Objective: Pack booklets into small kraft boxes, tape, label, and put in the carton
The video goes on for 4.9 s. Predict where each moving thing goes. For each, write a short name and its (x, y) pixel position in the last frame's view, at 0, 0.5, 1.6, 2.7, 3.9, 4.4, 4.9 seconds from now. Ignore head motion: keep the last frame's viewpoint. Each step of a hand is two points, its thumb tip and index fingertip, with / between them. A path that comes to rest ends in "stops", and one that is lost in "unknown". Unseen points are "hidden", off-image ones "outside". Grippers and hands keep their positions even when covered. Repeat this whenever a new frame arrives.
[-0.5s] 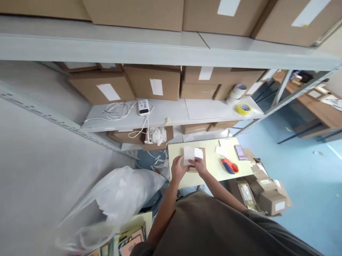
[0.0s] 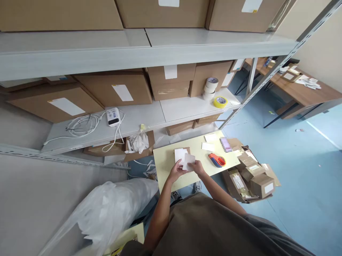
small kraft box: (183, 159) (183, 159) (181, 159) (180, 152) (254, 157) (260, 170) (261, 167)
left hand: (187, 172)/(182, 160) (187, 165)/(181, 162) (187, 163)/(184, 155) unknown
right hand: (187, 164)/(189, 165) (188, 165)/(192, 160) (189, 166)/(189, 156) (187, 162)/(189, 155) (277, 168)/(277, 166) (289, 180)/(291, 181) (286, 163)/(287, 160)

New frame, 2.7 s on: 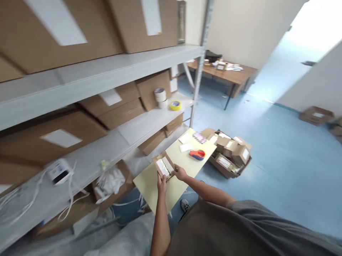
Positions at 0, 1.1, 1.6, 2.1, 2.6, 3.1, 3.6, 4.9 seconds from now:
small kraft box: (165, 166) (228, 137) (236, 145) (236, 142) (239, 145) stops
orange and blue tape dispenser: (197, 154) (197, 154) (197, 154) (197, 154) (197, 154) (197, 154) (199, 153) (190, 150)
right hand: (173, 173)/(172, 165) (243, 138)/(243, 136) (255, 142)/(257, 142) (246, 131)/(246, 128) (206, 135)/(205, 130) (196, 143)/(194, 138) (199, 158)/(199, 155) (195, 153)/(193, 150)

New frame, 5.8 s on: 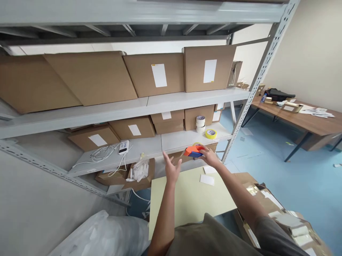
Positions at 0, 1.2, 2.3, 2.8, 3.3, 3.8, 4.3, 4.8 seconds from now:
orange and blue tape dispenser: (195, 151) (193, 139) stops
small pink booklet: hidden outside outside outside outside (181, 185) (187, 173) (176, 174)
left hand: (180, 159)/(168, 151) (164, 197)/(159, 190) outside outside outside (177, 194)/(174, 187) (190, 180)/(187, 173) (172, 178)/(169, 171)
right hand: (199, 157)/(197, 154) (181, 172)/(177, 168) outside outside outside (189, 187)/(188, 183) (190, 182)/(188, 177) (181, 179)/(181, 174)

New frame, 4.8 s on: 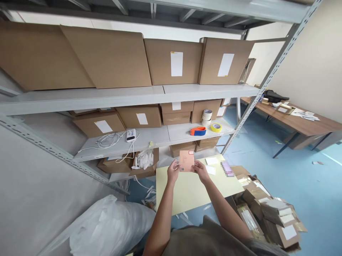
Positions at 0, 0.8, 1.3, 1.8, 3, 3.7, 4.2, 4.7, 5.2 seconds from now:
orange and blue tape dispenser: (198, 132) (198, 132) (198, 132) (198, 132) (198, 132) (198, 130) (196, 147) (211, 174) (222, 181)
small pink booklet: (186, 161) (187, 160) (187, 177) (180, 179) (166, 179) stops
left hand: (182, 164)/(178, 159) (184, 167)/(183, 160) (185, 183)/(180, 180) (180, 188)/(177, 183) (186, 161)/(186, 155) (183, 159)/(183, 153) (180, 169)/(181, 163) (180, 180)/(181, 175) (202, 186)/(201, 181)
right hand: (192, 165)/(191, 161) (193, 164)/(193, 160) (196, 180)/(196, 178) (183, 182)/(183, 184) (202, 159)/(200, 153) (200, 133)/(198, 130) (197, 151)/(196, 149) (213, 179)/(211, 176) (223, 184)/(223, 181)

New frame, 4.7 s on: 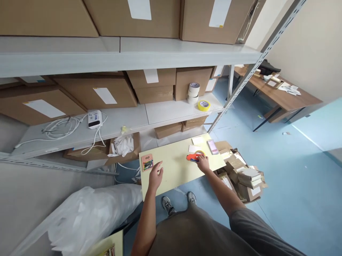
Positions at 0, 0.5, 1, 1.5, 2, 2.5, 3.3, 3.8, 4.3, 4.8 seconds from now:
orange and blue tape dispenser: (196, 156) (207, 161) (210, 162) stops
white foam wrap sheet: hidden hidden hidden hidden hidden hidden hidden hidden outside (97, 221)
left hand: (162, 169)/(163, 163) (186, 172)/(185, 166) (178, 185)/(176, 177) outside outside outside outside outside outside (91, 234)/(91, 231)
right hand: (197, 161)/(196, 158) (207, 163)/(207, 161) (196, 168)/(193, 160) outside outside outside (78, 249)/(71, 241) outside outside (98, 209)/(101, 203)

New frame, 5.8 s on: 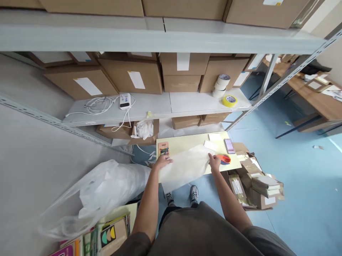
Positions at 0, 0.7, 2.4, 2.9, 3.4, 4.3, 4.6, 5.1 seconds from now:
small pink booklet: (164, 149) (164, 149) (156, 152) (169, 166) (170, 164) (179, 161) (179, 161) (173, 161)
white foam wrap sheet: (185, 166) (188, 159) (187, 160) (187, 160) (189, 160) (189, 162) (190, 162) (183, 159)
left hand: (175, 161)/(170, 162) (181, 170)/(179, 164) (152, 157)/(152, 154) (164, 171)/(162, 168) (167, 170)/(167, 171) (180, 171)/(181, 165) (180, 173)/(183, 169) (171, 166)/(171, 164)
right hand: (209, 153)/(211, 159) (203, 158)/(205, 156) (163, 155)/(165, 150) (176, 166)/(176, 161) (175, 177)/(172, 167) (183, 162)/(182, 163) (185, 167)/(183, 162) (176, 162)/(175, 161)

